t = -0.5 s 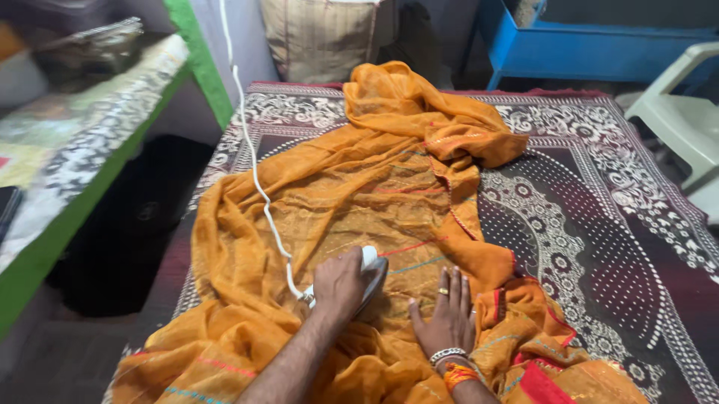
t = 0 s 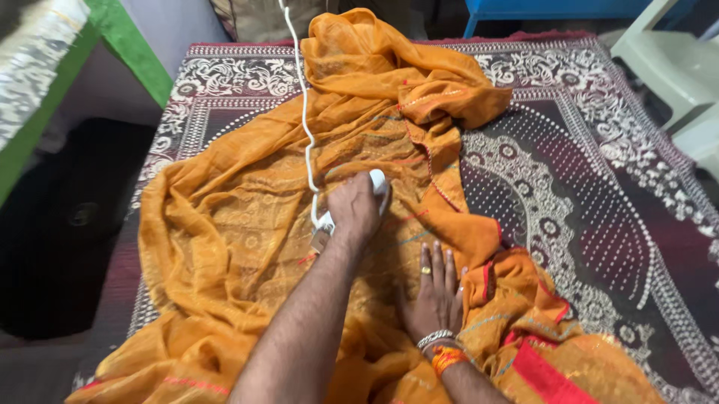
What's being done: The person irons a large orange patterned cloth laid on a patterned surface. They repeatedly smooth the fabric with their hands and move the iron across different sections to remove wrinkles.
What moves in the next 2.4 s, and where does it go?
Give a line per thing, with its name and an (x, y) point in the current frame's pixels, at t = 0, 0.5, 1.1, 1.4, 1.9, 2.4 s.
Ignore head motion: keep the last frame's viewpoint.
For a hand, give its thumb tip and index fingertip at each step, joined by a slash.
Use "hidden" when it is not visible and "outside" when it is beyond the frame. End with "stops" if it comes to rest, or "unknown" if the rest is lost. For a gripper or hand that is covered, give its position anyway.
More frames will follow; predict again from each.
white corded clothes iron: (358, 209) (350, 257) (371, 279) (374, 269) (338, 220) (336, 241)
left hand: (375, 188)/(365, 187) (373, 234)/(354, 235) (395, 266)/(380, 259) (399, 255)/(382, 248) (358, 198)/(341, 199) (354, 223)/(336, 220)
right hand: (396, 280)/(427, 244) (403, 278)/(430, 243) (420, 276)/(443, 240) (422, 279)/(443, 242) (420, 279)/(436, 242) (407, 274)/(435, 242)

